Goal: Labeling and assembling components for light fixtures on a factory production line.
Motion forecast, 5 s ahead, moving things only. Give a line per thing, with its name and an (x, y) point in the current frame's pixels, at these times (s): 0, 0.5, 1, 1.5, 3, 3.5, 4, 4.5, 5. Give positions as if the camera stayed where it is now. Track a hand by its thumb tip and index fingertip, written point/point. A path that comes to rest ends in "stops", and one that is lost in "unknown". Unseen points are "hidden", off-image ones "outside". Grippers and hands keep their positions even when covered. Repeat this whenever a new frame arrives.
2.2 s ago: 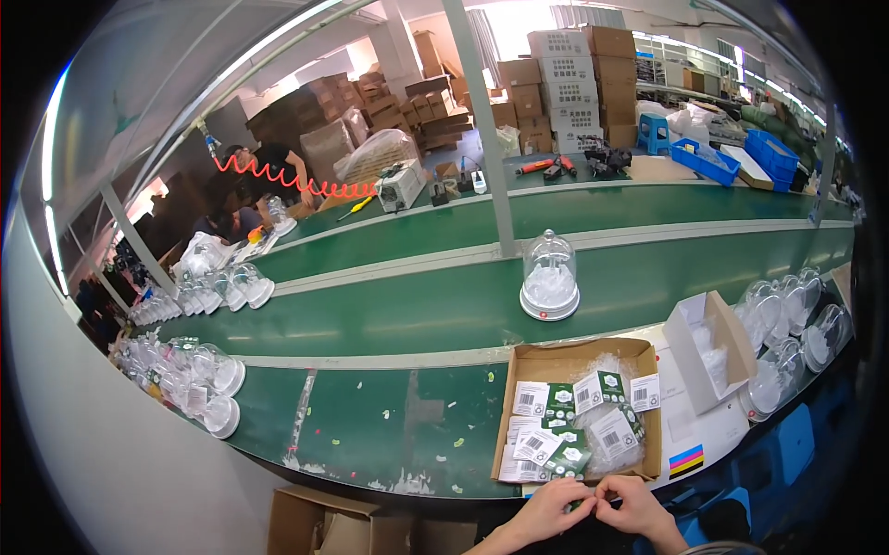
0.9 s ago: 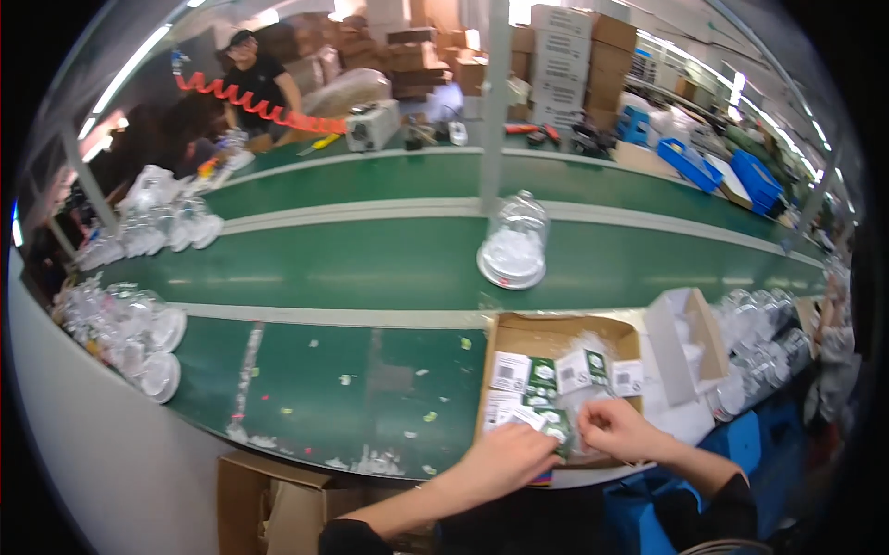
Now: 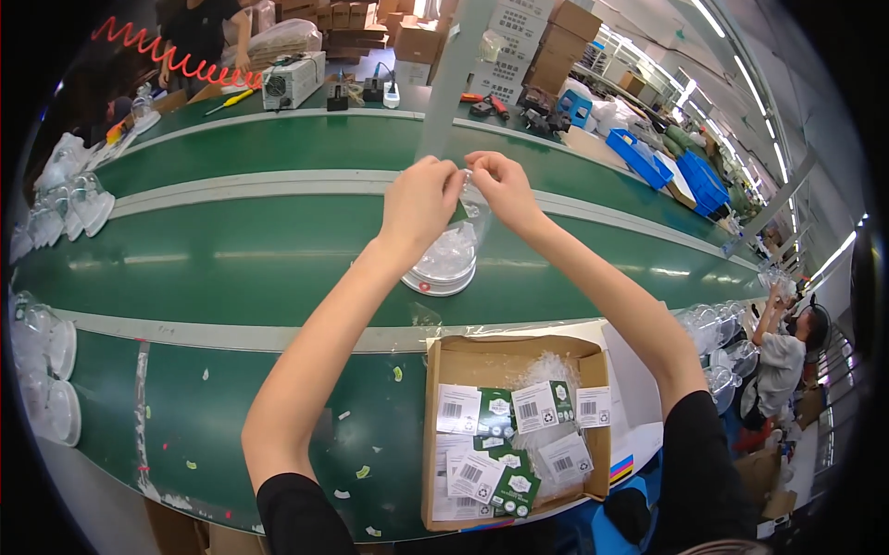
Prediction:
clear dome light with white base: (444, 246) (444, 246) (444, 246) (444, 246) (444, 246) (371, 234) (425, 120) (444, 108) (613, 190)
green and white hang tag: (457, 212) (439, 209) (423, 195) (414, 193) (343, 174) hidden hidden hidden hidden
left hand: (461, 179)/(453, 179) (454, 180)/(443, 178) (441, 186)/(431, 175) (428, 185)/(422, 177) (408, 177)/(412, 171) (371, 183)/(388, 166) (365, 84)/(364, 80) (363, 103)/(365, 81) (356, 230)/(353, 197)
right hand: (473, 171)/(477, 175) (461, 177)/(448, 178) (455, 171)/(443, 167) (442, 168)/(432, 173) (421, 176)/(425, 183) (498, 259)/(492, 235) (503, 258)/(502, 240) (492, 255)/(490, 239) (480, 252)/(477, 238)

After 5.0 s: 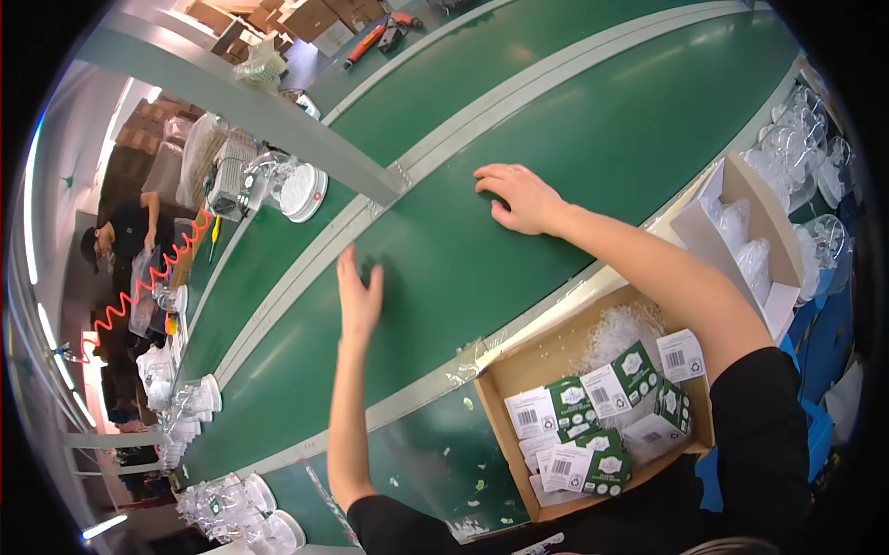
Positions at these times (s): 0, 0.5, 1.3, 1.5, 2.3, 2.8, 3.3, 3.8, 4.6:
green and white hang tag: hidden hidden hidden hidden hidden hidden (604, 455) (612, 507) (592, 516)
left hand: (378, 268)/(352, 244) (436, 407)/(418, 389) (409, 407)/(397, 392) (444, 453)/(441, 443) (579, 437)/(557, 402) (566, 426)/(557, 399) (591, 430)/(587, 408) (585, 509)/(575, 495) (573, 522)/(562, 513)
right hand: (500, 202)/(487, 188) (473, 204)/(468, 186) (578, 466)/(578, 454) (577, 464)/(577, 451) (606, 474)/(604, 464) (600, 472)/(596, 459) (627, 476)/(625, 460) (626, 515)/(613, 505) (605, 310)/(605, 302)

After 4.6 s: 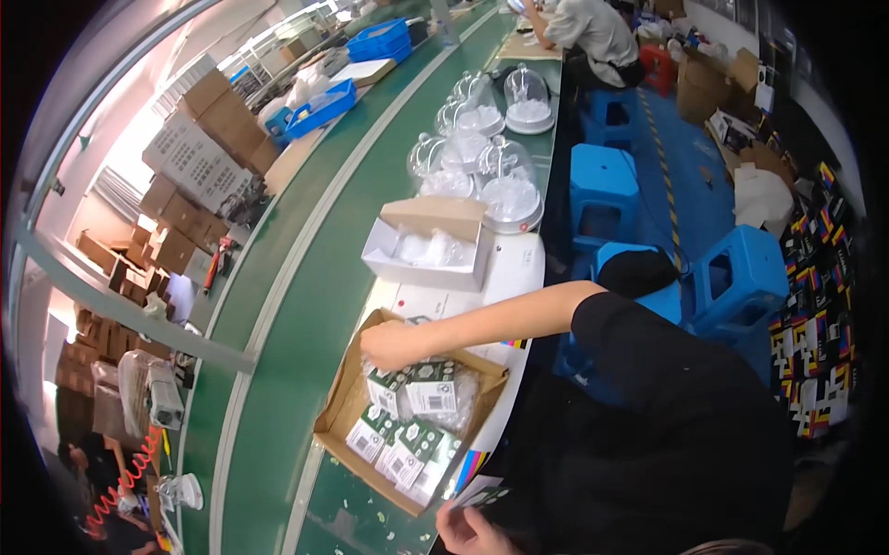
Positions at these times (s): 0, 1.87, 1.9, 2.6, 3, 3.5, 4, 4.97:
green and white hang tag: (481, 493) (497, 484) (496, 482) (489, 497) (475, 491) (486, 465) stops
left hand: (467, 505)/(444, 501) (467, 458)/(461, 449) (466, 459)/(461, 449) (462, 467)/(472, 459) (450, 470)/(459, 465) (472, 460)/(448, 446) (490, 465)/(461, 452) (475, 463)/(459, 453)
right hand: (380, 358)/(383, 355) (441, 442)/(444, 439) (440, 441)/(443, 438) (455, 466)/(454, 466) (455, 461)/(457, 459) (480, 461)/(475, 454) (478, 446)/(473, 439) (461, 445)/(458, 440)

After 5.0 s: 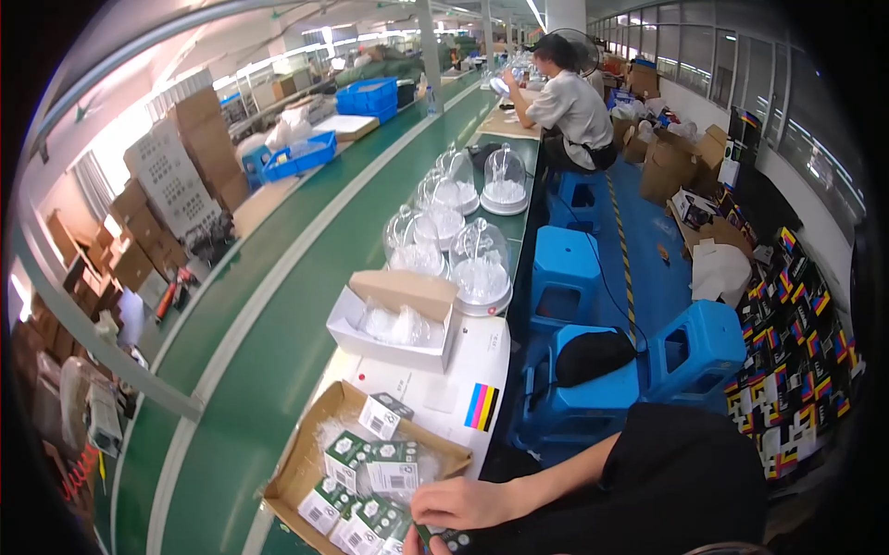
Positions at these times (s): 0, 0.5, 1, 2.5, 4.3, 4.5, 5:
left hand: (437, 537)/(418, 527) (418, 538)/(406, 527) (427, 535)/(422, 527) (406, 545)/(405, 539) (438, 541)/(429, 538) (442, 542)/(429, 538) outside
right hand: (424, 522)/(421, 516) (420, 529)/(410, 525) (435, 541)/(421, 535) (431, 536)/(420, 532) (455, 544)/(445, 543) (451, 543)/(445, 542) (453, 507)/(447, 506)

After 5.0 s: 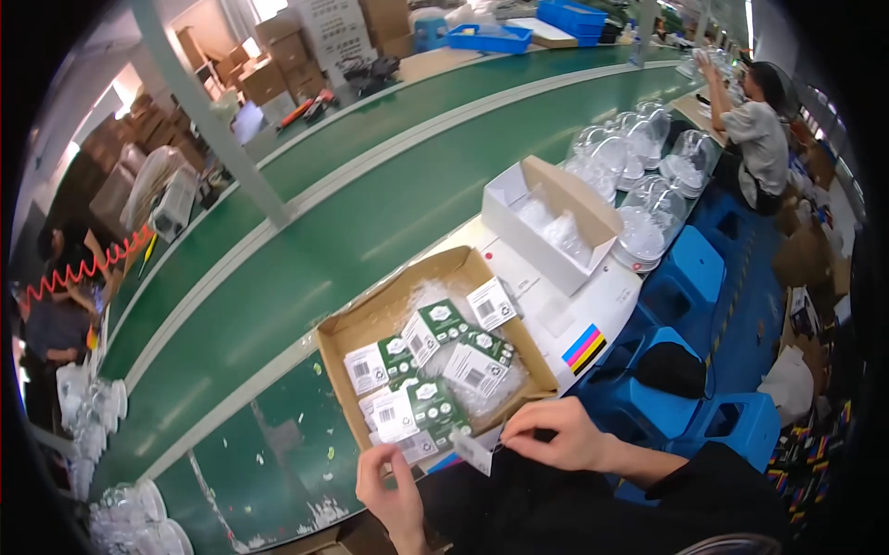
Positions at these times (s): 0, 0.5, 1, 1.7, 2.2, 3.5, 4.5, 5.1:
green and white hang tag: (471, 451) (448, 331) stops
green and white hang tag: (394, 415) (394, 415) (396, 418) (404, 426) (426, 468) (499, 485) (492, 476) (486, 474)
left hand: (399, 455)/(394, 450) (420, 446)/(392, 421) (414, 436)/(403, 419) (397, 453)/(396, 447) (403, 477)/(410, 462) (497, 468)/(496, 462) (481, 464)/(472, 454) (473, 465)/(465, 458)
right hand: (512, 440)/(508, 436) (520, 356)/(511, 327) (539, 361)/(529, 355) (447, 282)/(439, 283) (437, 275)/(432, 271) (507, 458)/(499, 451) (506, 449)/(506, 443) (499, 449)/(497, 443)

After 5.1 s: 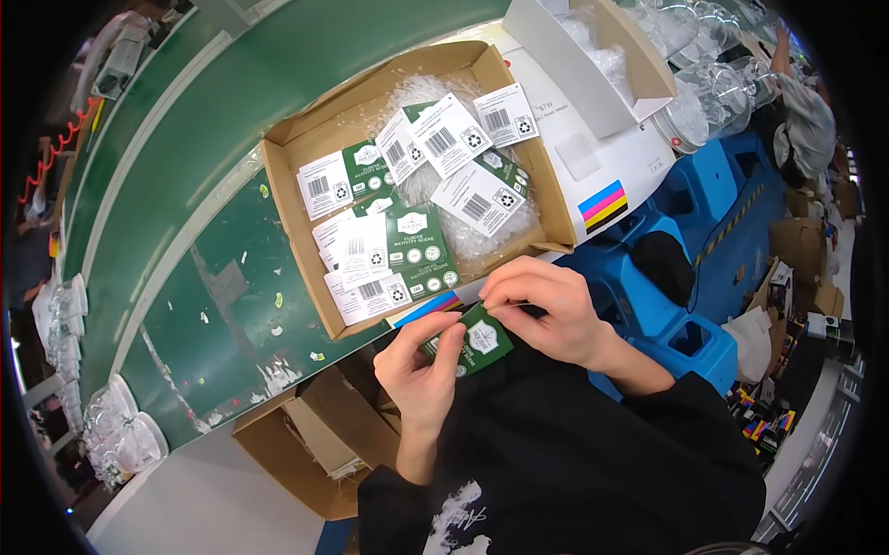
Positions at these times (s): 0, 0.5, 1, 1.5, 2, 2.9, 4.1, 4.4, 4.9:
green and white hang tag: (475, 340) (481, 337) (490, 351) (521, 367) (520, 369) (489, 344) (495, 323) (490, 342) (490, 309)
left hand: (459, 323)/(450, 312) (467, 321)/(458, 310) (465, 331)/(462, 313) (491, 332)/(491, 321) (486, 330)/(492, 332) (463, 323)/(472, 320) (490, 340)/(473, 300) (481, 340)/(466, 305) (486, 337)/(478, 312)
right hand: (496, 309)/(496, 301) (498, 303)/(498, 296) (501, 306)/(502, 301) (506, 328)/(505, 320) (521, 344)/(520, 333) (503, 322)/(497, 308) (506, 328)/(496, 325) (501, 332)/(492, 329) (500, 331)/(497, 323)

